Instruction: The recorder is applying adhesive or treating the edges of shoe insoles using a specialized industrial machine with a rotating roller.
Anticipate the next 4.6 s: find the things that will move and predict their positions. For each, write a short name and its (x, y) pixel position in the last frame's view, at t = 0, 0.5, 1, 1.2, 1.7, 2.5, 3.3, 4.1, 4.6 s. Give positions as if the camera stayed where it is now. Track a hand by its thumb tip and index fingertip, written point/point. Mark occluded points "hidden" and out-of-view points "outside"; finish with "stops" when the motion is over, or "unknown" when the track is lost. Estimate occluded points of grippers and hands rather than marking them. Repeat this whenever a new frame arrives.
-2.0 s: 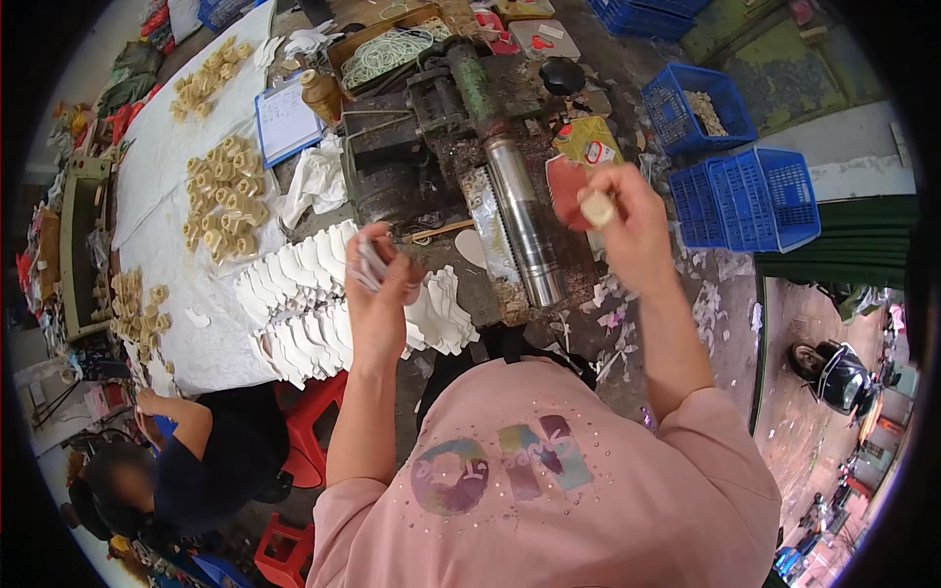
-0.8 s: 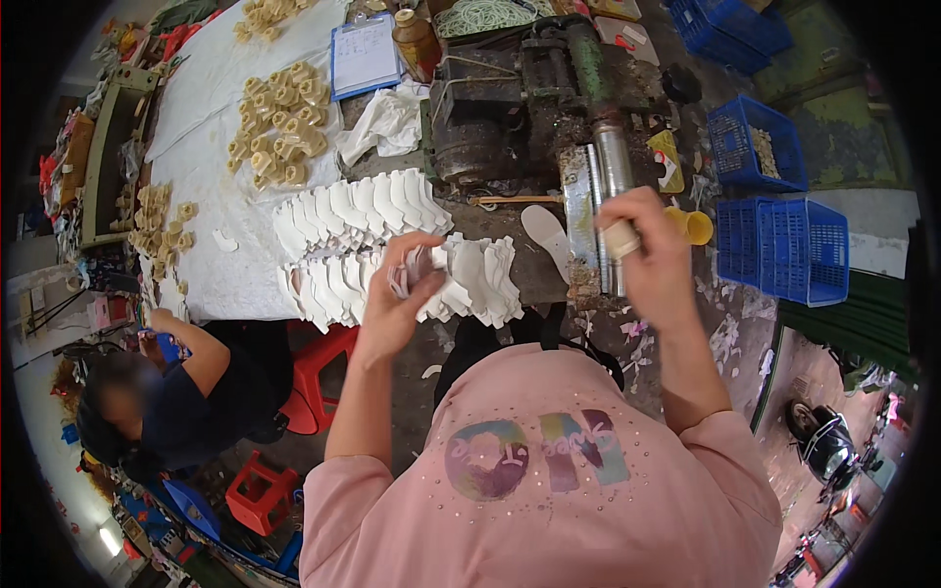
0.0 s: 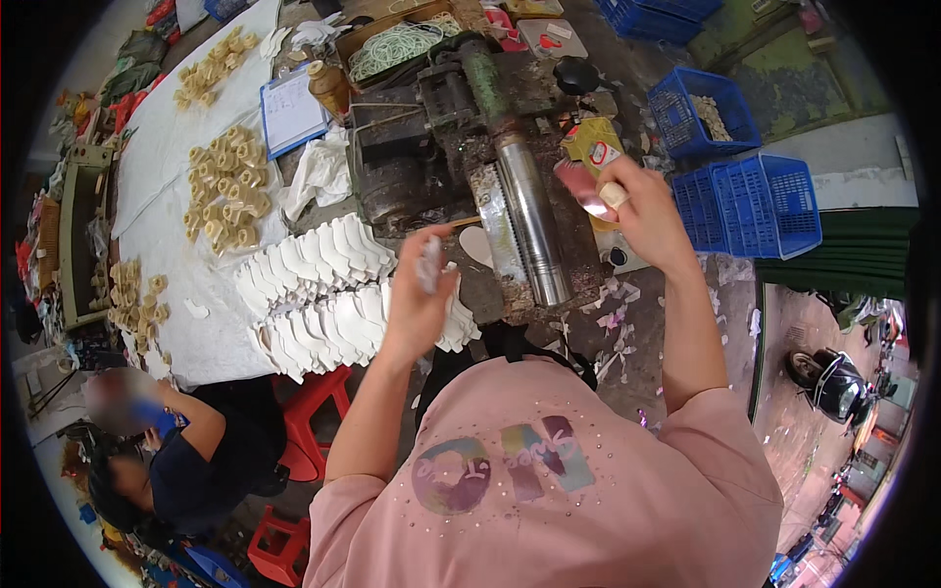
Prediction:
small bunch of white and pink shoe pieces: (431, 265) (416, 285) (344, 346) (365, 306) (447, 278) (450, 270) (503, 268) (355, 332) (372, 329)
curved pink and white shoe piece: (582, 188) (472, 263) hidden hidden hidden hidden hidden hidden hidden
left hand: (451, 268)/(440, 227) (431, 296)/(428, 257) (351, 373)/(360, 344) (388, 310)/(380, 276) (484, 283)/(466, 225) (491, 275)/(460, 220) (503, 285)/(508, 242) (363, 339)/(363, 312) (391, 332)/(386, 303)
right hand: (602, 190)/(611, 188) (597, 202)/(595, 188) (594, 194)/(591, 174) (544, 238)/(538, 221) (486, 271)/(485, 257) (487, 265)/(484, 252) (587, 205)/(579, 191) (554, 193)/(553, 180) (439, 184)/(415, 169)

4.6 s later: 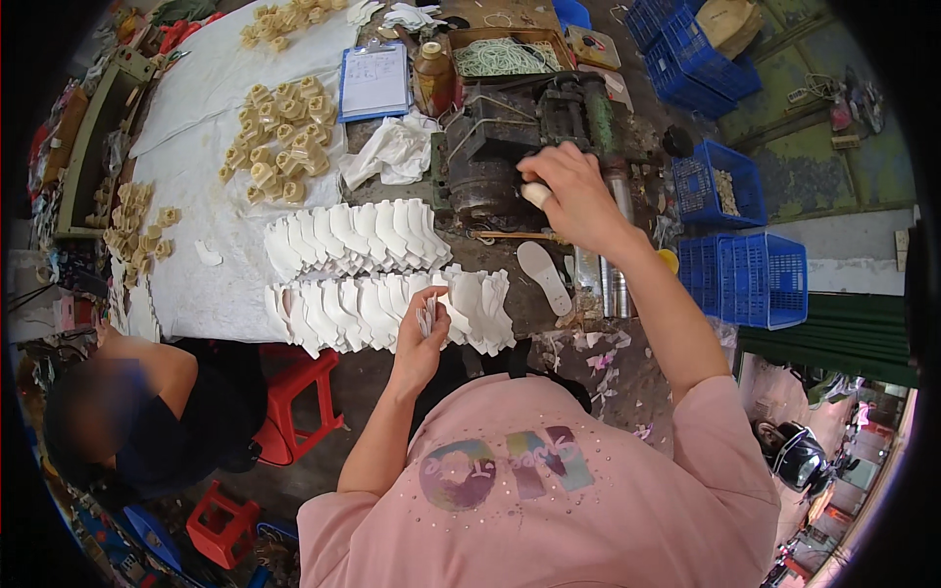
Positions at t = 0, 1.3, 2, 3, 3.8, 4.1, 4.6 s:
small bunch of white and pink shoe pieces: (428, 315) (426, 284) (388, 319) (414, 317) (394, 106) (387, 23) (377, 31)
left hand: (448, 321)/(448, 292) (431, 266)/(424, 241) (384, 300)/(379, 282) (380, 270)/(400, 271) (325, 261)/(331, 250) (305, 291)/(310, 281) (313, 273)/(319, 262)
right hand: (544, 193)/(527, 173) (474, 237)/(456, 217) (486, 147)/(475, 145) (439, 335)/(419, 305) (400, 119)/(408, 111) (389, 26)/(395, 20) (412, 149)/(412, 136)

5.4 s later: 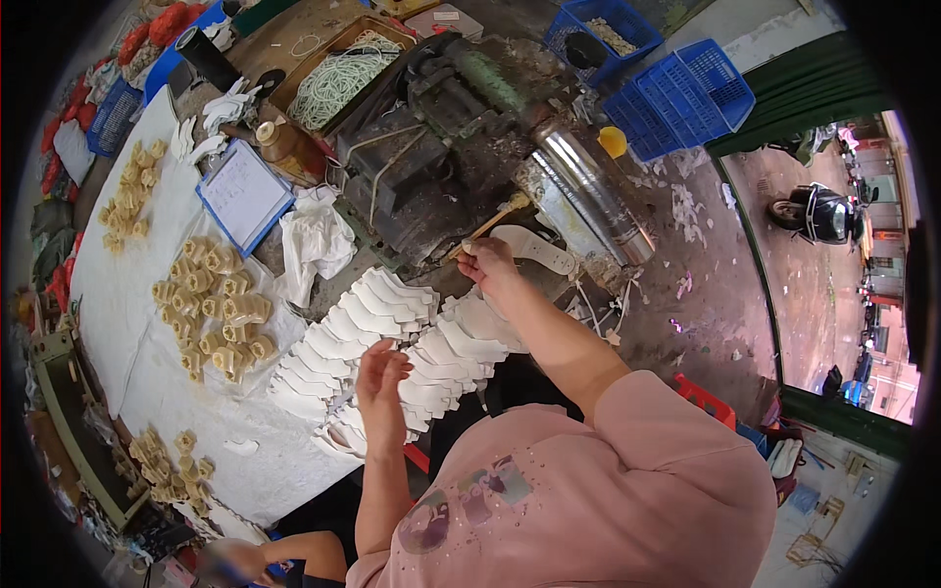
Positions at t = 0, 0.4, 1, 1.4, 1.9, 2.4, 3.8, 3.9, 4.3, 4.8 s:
wooden stick with glue-covered tip: (490, 225) (502, 237) (492, 251) (467, 273) (574, 273) (545, 251) (554, 249) (567, 291) (544, 255) (577, 290)
left hand: (394, 359)/(391, 342) (452, 328)/(444, 305) (475, 304)/(467, 291) (441, 335)/(452, 319) (498, 321)/(505, 334) (485, 310)/(481, 308) (480, 320)/(487, 337) (490, 347)/(489, 369) (488, 327)/(486, 310) (494, 355)/(497, 368)
right hand: (466, 241)/(466, 240) (481, 262)/(479, 254) (491, 296)/(484, 287) (528, 324)/(519, 314) (520, 325)/(513, 313) (484, 294)/(482, 275) (483, 307)/(479, 292) (492, 336)/(489, 322) (483, 306)/(484, 293) (484, 344)/(478, 334)

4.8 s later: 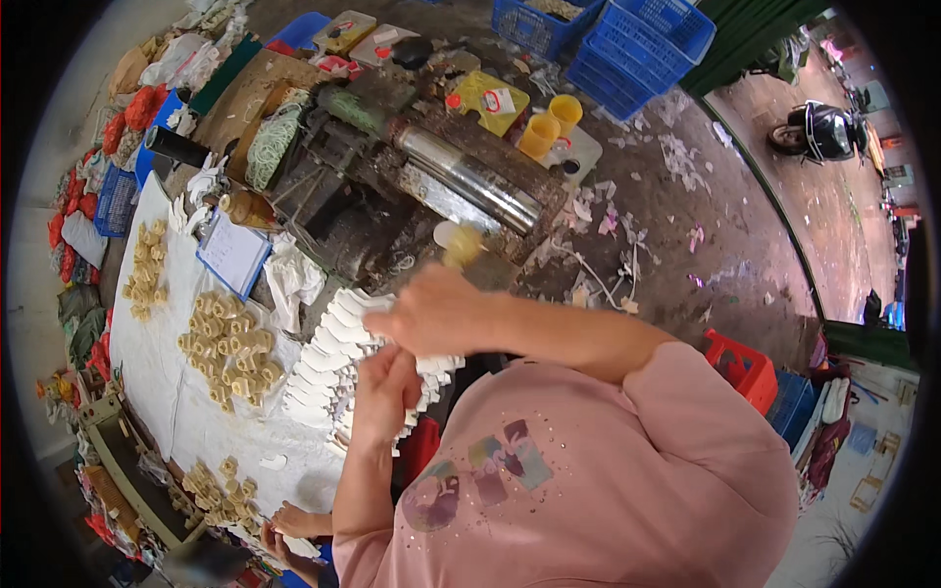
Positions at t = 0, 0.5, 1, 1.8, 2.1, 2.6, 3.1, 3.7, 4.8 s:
wooden stick with glue-covered tip: (443, 275) (458, 288) (447, 255) (446, 273) (450, 276) (439, 259) (438, 259) (445, 260) (419, 314)
left hand: (408, 346)/(419, 357) (426, 352)/(440, 360) (428, 323)/(443, 322) (429, 342)/(432, 340) (436, 345)/(436, 346) (429, 326)/(434, 326) (431, 325)/(435, 321) (424, 317)/(437, 322) (375, 379)/(383, 362)
right hand: (399, 338)/(393, 330) (418, 340)/(416, 330) (410, 303)/(409, 294) (409, 319)/(402, 315) (415, 316)/(411, 313) (410, 299)/(406, 296) (411, 294)/(403, 290) (423, 299)/(414, 288) (437, 320)/(412, 327)

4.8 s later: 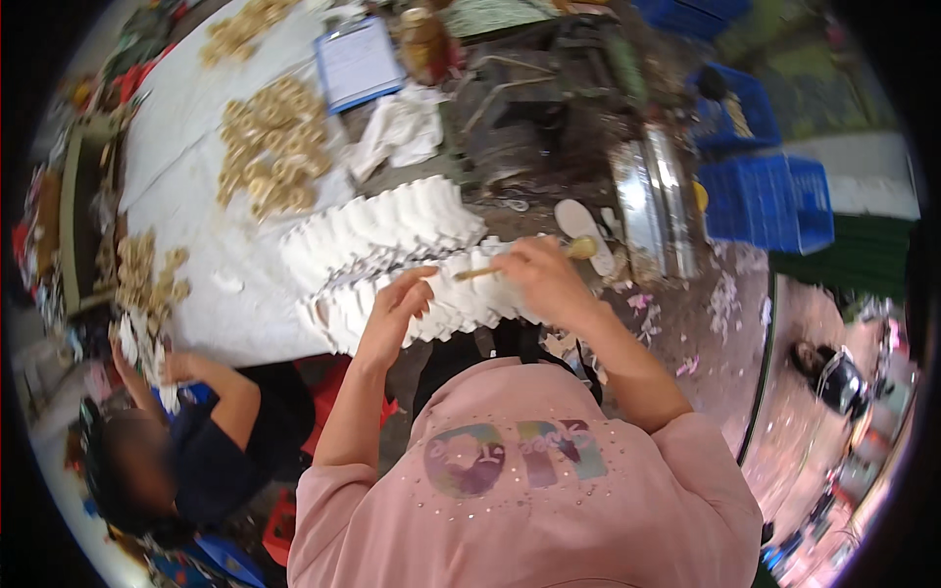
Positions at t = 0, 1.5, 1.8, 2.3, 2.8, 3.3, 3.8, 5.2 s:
wooden stick with glue-covered tip: (525, 262) (558, 195) stops
long stacked row of white shoe pieces: (381, 231) (371, 240) (368, 240) (365, 240) (365, 246) (273, 171) (299, 46) (322, 31)
left hand: (425, 287)/(437, 275) (292, 275)/(297, 278) (290, 269)/(298, 265) (287, 268)/(294, 258) (299, 286)/(310, 275) (197, 264)/(202, 237) (235, 90)/(248, 77) (257, 79)/(271, 78)
right hand: (522, 277)/(497, 266) (489, 226)/(491, 211) (484, 225)/(489, 222) (468, 218)/(473, 208) (463, 227)/(462, 208) (404, 114)/(411, 95) outside outside

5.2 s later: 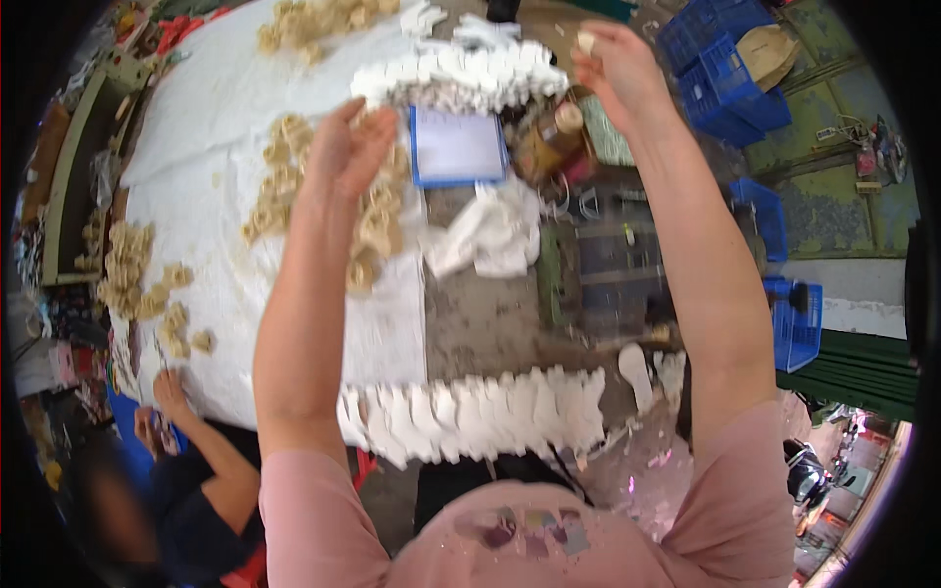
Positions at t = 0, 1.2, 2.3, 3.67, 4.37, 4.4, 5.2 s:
short stacked row of white shoe pieces: (397, 420) (391, 409) (389, 429) (331, 408) hidden hidden hidden
left hand: (360, 103)/(370, 104) (349, 417)/(354, 409) (359, 424)/(366, 404) (304, 403)/(294, 387) (483, 428)/(488, 413) (491, 431)/(498, 418) (408, 400)/(407, 394)
right hand: (582, 39)/(580, 27) (571, 446)/(567, 433) (526, 449)/(524, 438) (519, 430)/(521, 417) (536, 452)/(531, 442) (543, 452)/(540, 441) (556, 435)/(554, 422)

